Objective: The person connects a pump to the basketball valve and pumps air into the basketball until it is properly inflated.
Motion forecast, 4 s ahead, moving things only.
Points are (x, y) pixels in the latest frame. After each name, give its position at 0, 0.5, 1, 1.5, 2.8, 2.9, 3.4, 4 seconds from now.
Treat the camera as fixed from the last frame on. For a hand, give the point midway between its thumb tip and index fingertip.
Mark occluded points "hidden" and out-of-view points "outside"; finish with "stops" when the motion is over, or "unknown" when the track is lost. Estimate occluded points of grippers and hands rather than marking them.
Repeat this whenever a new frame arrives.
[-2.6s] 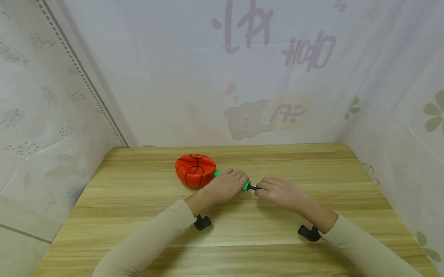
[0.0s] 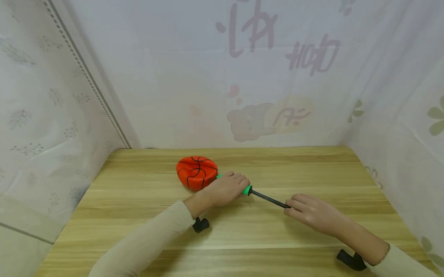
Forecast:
right hand: (283, 213) (266, 204) (256, 202) (282, 213) (259, 200) (264, 203) (284, 214) (276, 212)

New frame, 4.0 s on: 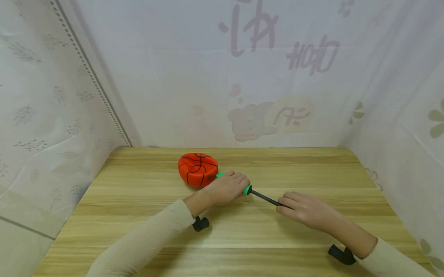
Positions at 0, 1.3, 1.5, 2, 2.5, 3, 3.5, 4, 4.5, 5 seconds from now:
right hand: (275, 211) (276, 209) (282, 211) (270, 207) (254, 198) (270, 209) (281, 211) (260, 202) (259, 203) (278, 213)

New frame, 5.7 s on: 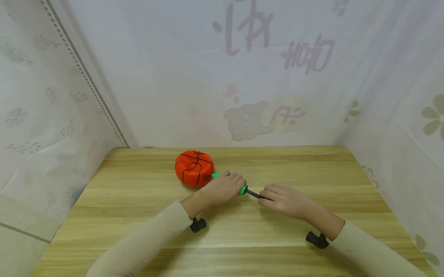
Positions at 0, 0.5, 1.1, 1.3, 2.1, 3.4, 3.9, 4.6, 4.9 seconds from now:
right hand: (256, 203) (253, 200) (276, 211) (273, 210) (249, 197) (255, 201) (251, 199) (275, 212) (265, 206)

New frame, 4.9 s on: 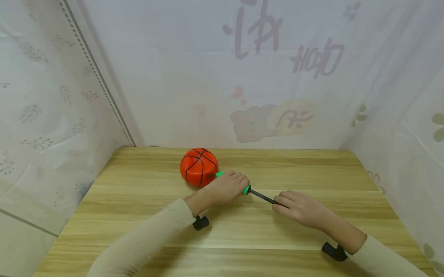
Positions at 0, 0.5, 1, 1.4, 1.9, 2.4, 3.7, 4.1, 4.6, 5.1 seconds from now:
right hand: (271, 209) (254, 198) (268, 208) (279, 213) (258, 203) (256, 199) (254, 199) (256, 197) (278, 211) (258, 201)

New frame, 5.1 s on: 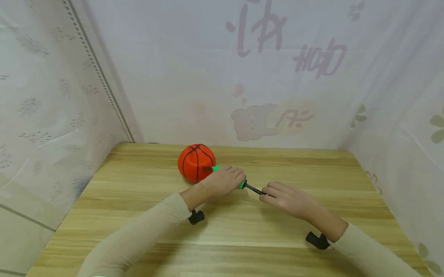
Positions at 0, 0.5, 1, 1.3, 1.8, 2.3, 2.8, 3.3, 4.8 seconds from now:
right hand: (258, 199) (253, 195) (272, 207) (272, 206) (252, 195) (258, 199) (274, 210) (260, 199) (259, 198)

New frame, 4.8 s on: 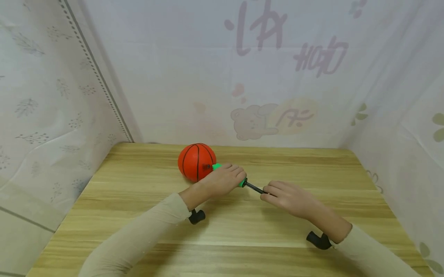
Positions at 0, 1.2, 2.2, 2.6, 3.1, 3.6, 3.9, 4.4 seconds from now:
right hand: (259, 198) (273, 209) (252, 196) (268, 209) (265, 206) (248, 194) (253, 196) (271, 207)

